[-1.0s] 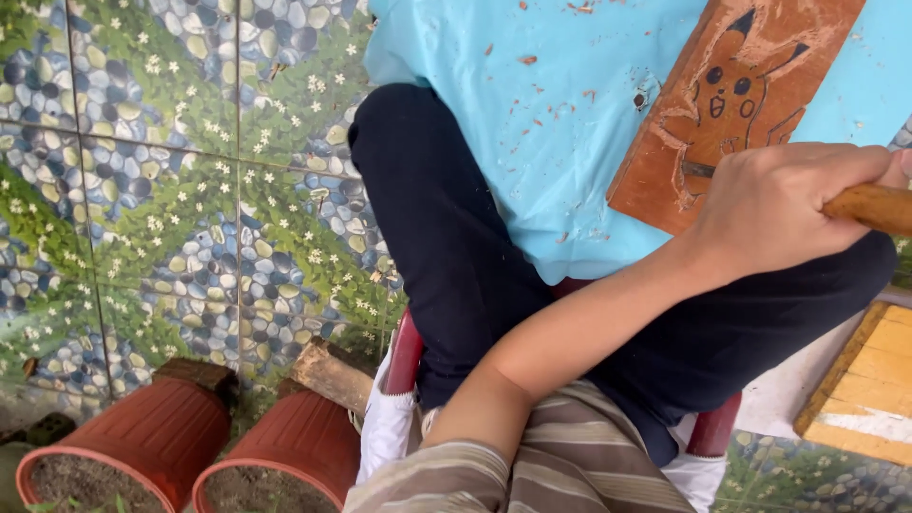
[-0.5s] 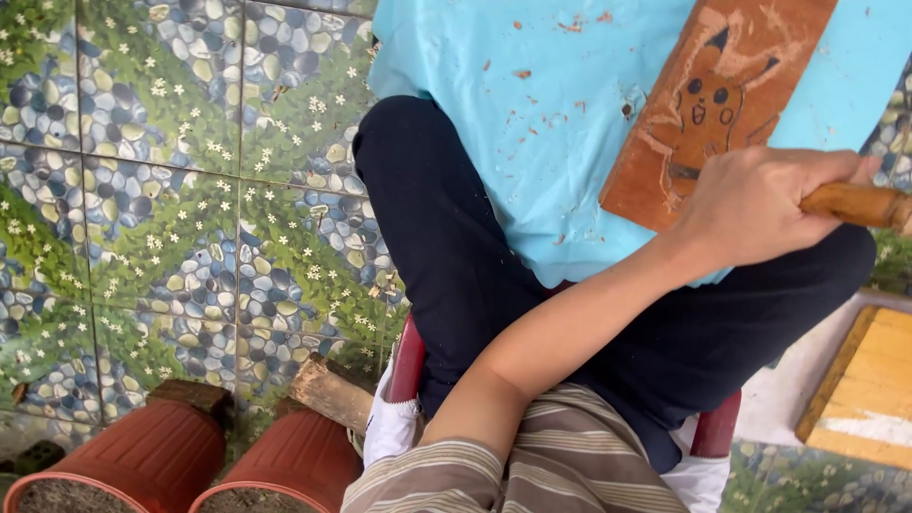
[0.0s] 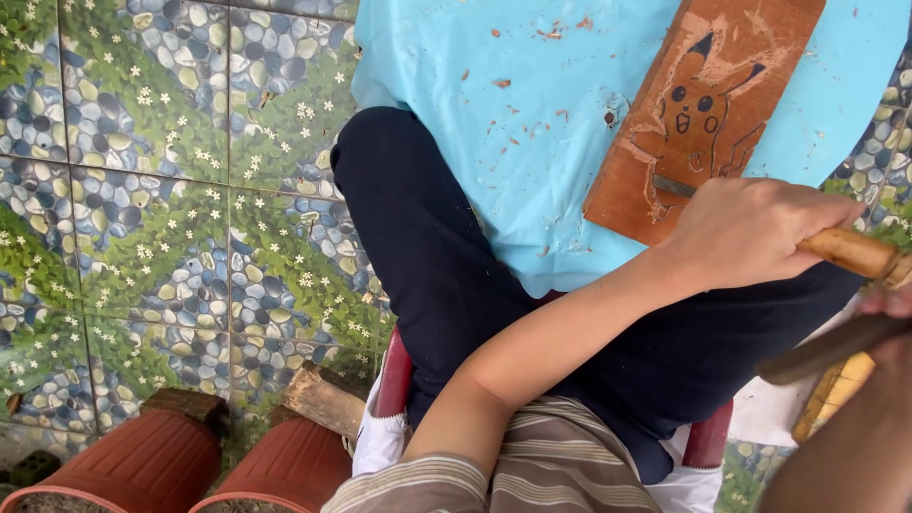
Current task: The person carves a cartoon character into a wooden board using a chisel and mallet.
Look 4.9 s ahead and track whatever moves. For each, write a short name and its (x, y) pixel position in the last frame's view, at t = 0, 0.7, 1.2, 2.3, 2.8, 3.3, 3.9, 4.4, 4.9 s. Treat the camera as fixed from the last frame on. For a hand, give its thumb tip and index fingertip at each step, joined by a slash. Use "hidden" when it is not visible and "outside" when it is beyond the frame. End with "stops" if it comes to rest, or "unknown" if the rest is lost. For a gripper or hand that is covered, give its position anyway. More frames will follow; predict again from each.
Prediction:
wooden-handled chisel: (784, 228) (750, 230) (778, 230) (774, 227) (764, 228) (781, 226) (786, 218) (764, 231) (755, 220)
dark wooden mallet: (844, 343) (818, 378) (831, 425) (815, 454) (814, 440) (820, 425) (817, 437) (834, 433) (855, 457)
left hand: (815, 230)/(833, 229) (771, 219)/(797, 221) (873, 215)/(789, 235) (817, 194)/(792, 227) (820, 197)/(784, 231) (864, 198)/(797, 232) (861, 177)/(808, 218) (837, 201)/(787, 234) (824, 202)/(793, 228)
right hand: outside/(901, 307) (891, 311)/(862, 337) (885, 376)/(856, 387) (730, 494)/(785, 503) (908, 410)/(892, 399) (853, 391)/(871, 383) (864, 404)/(879, 391) (807, 393)/(834, 403) (856, 411)/(872, 416)

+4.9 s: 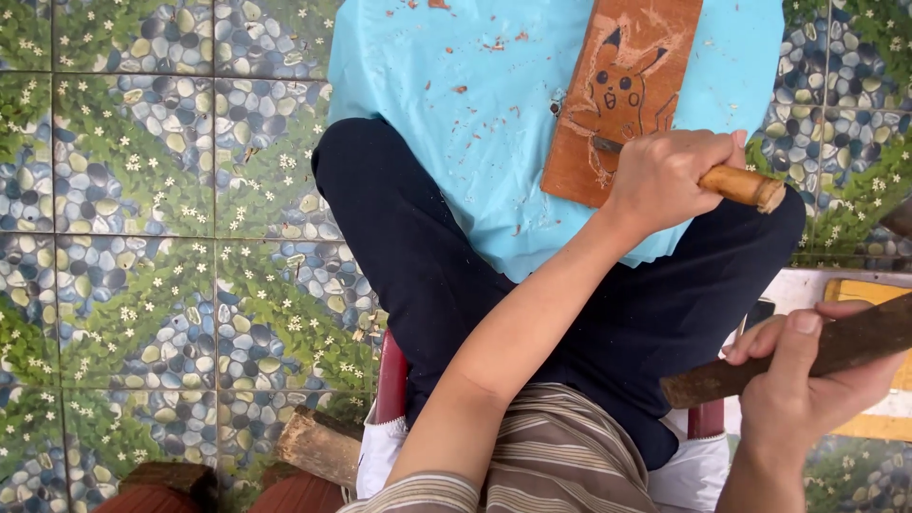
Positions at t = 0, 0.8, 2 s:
dark wooden mallet: (819, 352) (790, 362) (798, 362)
left hand: (737, 143)/(721, 172) (730, 151)/(721, 168) (700, 187)/(678, 178)
right hand: (807, 308)/(823, 313) (840, 324)/(843, 316) (839, 307)/(830, 308)

